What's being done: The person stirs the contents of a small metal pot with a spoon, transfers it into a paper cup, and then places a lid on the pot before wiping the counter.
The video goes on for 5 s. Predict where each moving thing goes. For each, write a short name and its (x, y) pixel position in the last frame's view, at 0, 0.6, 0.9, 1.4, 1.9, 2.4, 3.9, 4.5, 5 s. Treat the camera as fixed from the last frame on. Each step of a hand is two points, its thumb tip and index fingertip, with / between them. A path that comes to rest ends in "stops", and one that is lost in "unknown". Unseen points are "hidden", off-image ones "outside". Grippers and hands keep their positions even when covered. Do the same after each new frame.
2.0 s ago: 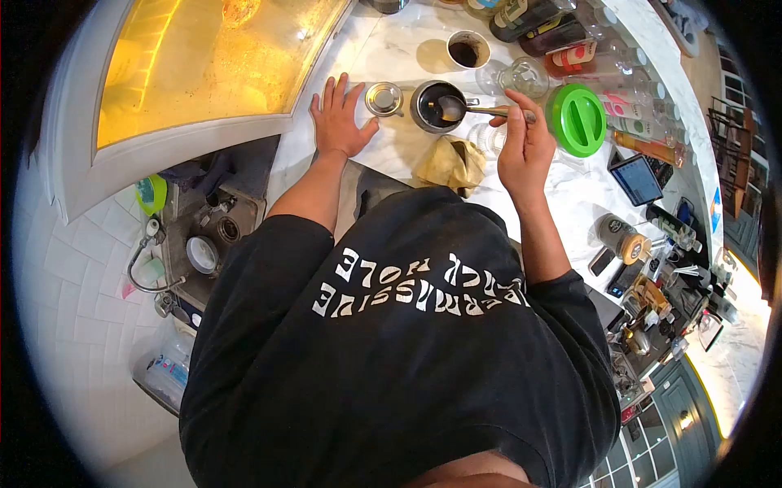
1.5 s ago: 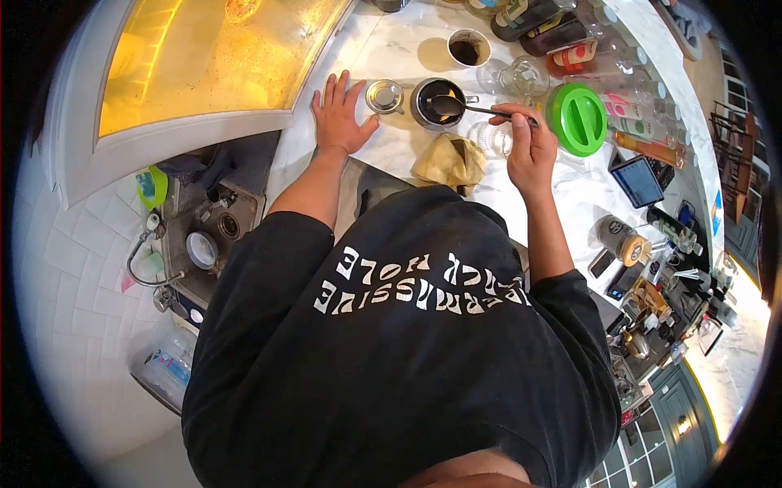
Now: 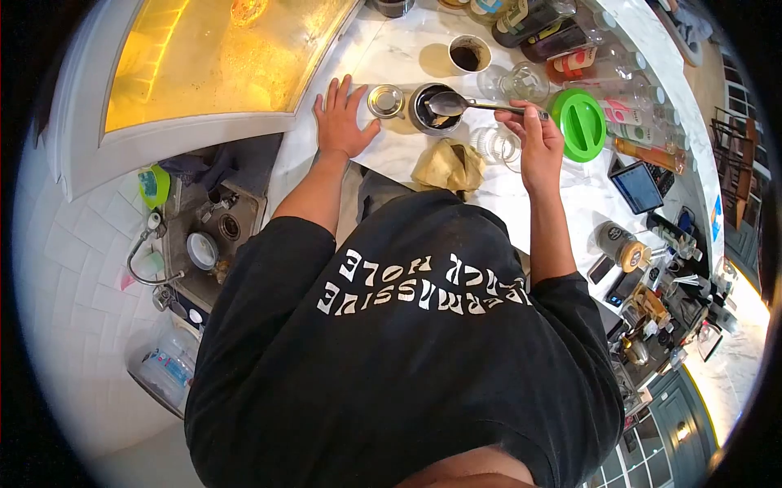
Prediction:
long metal spoon: (481, 106) (492, 105) (486, 107) (478, 106) (482, 108) (485, 109) (487, 121) stops
right hand: (530, 107)/(509, 103) (536, 108)/(516, 102) (513, 101)/(507, 92) (503, 100)/(502, 90) (517, 101)/(510, 92) (523, 104)/(514, 92) (535, 128)/(525, 115) (531, 131)/(523, 120) (532, 133)/(523, 121)

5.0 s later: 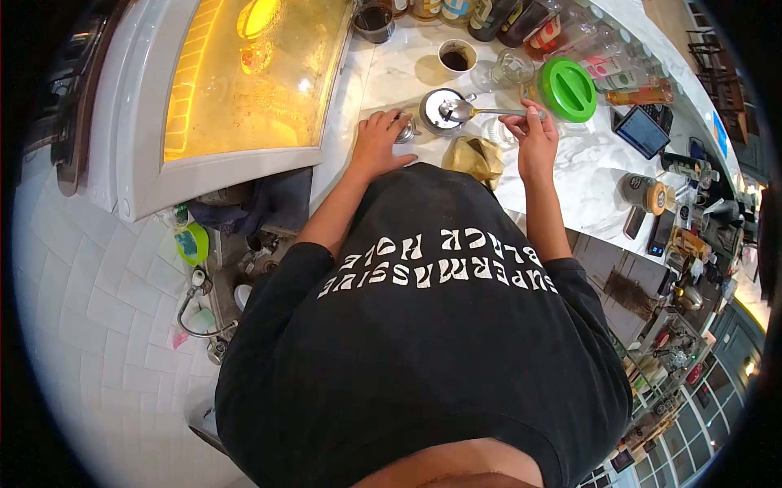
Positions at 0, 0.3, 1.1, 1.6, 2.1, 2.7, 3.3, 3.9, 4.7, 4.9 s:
long metal spoon: (490, 111) (491, 114) (486, 117) (491, 116) (480, 120) (463, 126) (461, 131) (488, 110) (456, 113) (452, 117)
small round metal lid: (401, 128) (401, 141) (398, 171) (404, 142) (402, 133) (400, 136) (402, 136) (394, 136) stops
perforated metal coffee filter press disc: (444, 110) (444, 110) (443, 108) (446, 107) (430, 115) (409, 129) (404, 136) (393, 136) stops
left hand: (410, 156)/(409, 116) (406, 175)/(411, 134) (404, 182)/(407, 160) (393, 142)/(397, 136) (389, 133)/(392, 127) (384, 135)/(393, 126) (384, 138)/(392, 128) (381, 138)/(386, 133) (379, 133)/(367, 121) (389, 142)/(371, 115)
right hand: (531, 108)/(521, 101) (531, 111)/(521, 103) (528, 120)/(519, 112) (533, 119)/(523, 111) (522, 120)/(511, 112) (506, 119)/(494, 111) (500, 122)/(490, 115) (519, 106)/(513, 100) (465, 118)/(462, 109) (460, 126)/(456, 117)

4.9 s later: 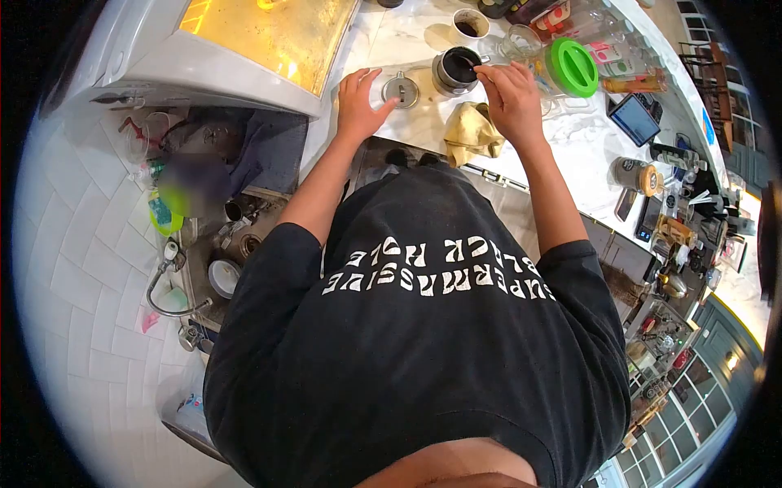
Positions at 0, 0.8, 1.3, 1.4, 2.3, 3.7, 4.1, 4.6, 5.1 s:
left hand: (394, 100)/(378, 71) (408, 114)/(385, 68) stops
right hand: (480, 78)/(477, 69) (472, 97)/(468, 83) (468, 99)/(466, 85) (468, 100)/(467, 86) (468, 100)/(466, 89) (466, 96)/(465, 80) stops

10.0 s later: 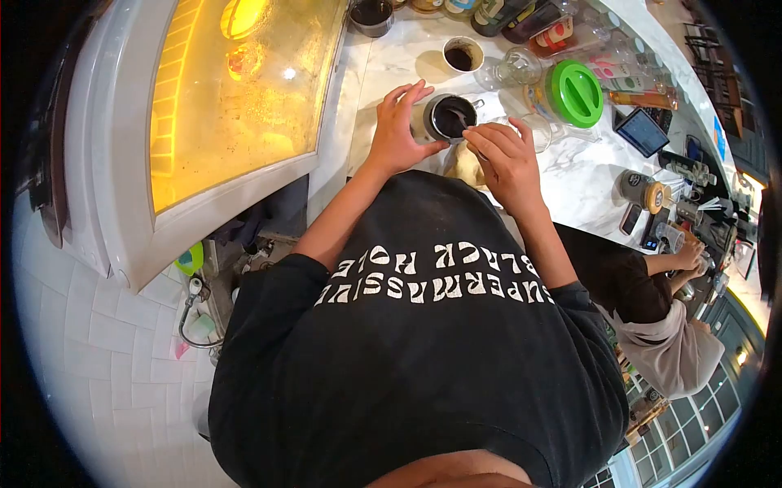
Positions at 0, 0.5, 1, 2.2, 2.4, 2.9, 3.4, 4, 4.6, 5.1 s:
long metal spoon: (463, 123) (461, 132) (462, 136) (461, 140) (465, 137) (462, 132) (462, 139) (461, 139) (467, 138) (466, 133)
right hand: (472, 150)/(467, 135) (470, 161)/(463, 146) (470, 166)/(462, 152) (470, 168)/(463, 155) (477, 160)/(466, 145) (471, 158)/(464, 143) (471, 167)/(464, 154) (473, 168)/(465, 155) (478, 164)/(471, 148) (480, 152)/(474, 139)

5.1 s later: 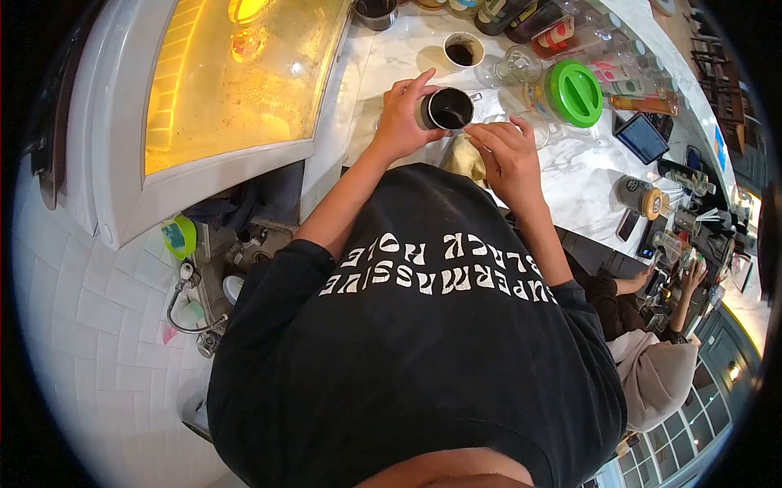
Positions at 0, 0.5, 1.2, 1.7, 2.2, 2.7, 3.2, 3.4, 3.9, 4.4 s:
long metal spoon: (462, 123) (469, 112) (466, 123) (462, 126) (468, 110) (469, 109) (469, 113) (466, 114) (471, 117) (465, 116)
right hand: (475, 143)/(469, 129) (479, 132)/(474, 119) (478, 140)/(473, 127) (477, 145)/(468, 131) (479, 127)/(473, 113) (479, 128)/(474, 114) (479, 133)/(474, 119) (478, 132)/(473, 119) (481, 136)/(477, 123) (474, 136)/(470, 124)

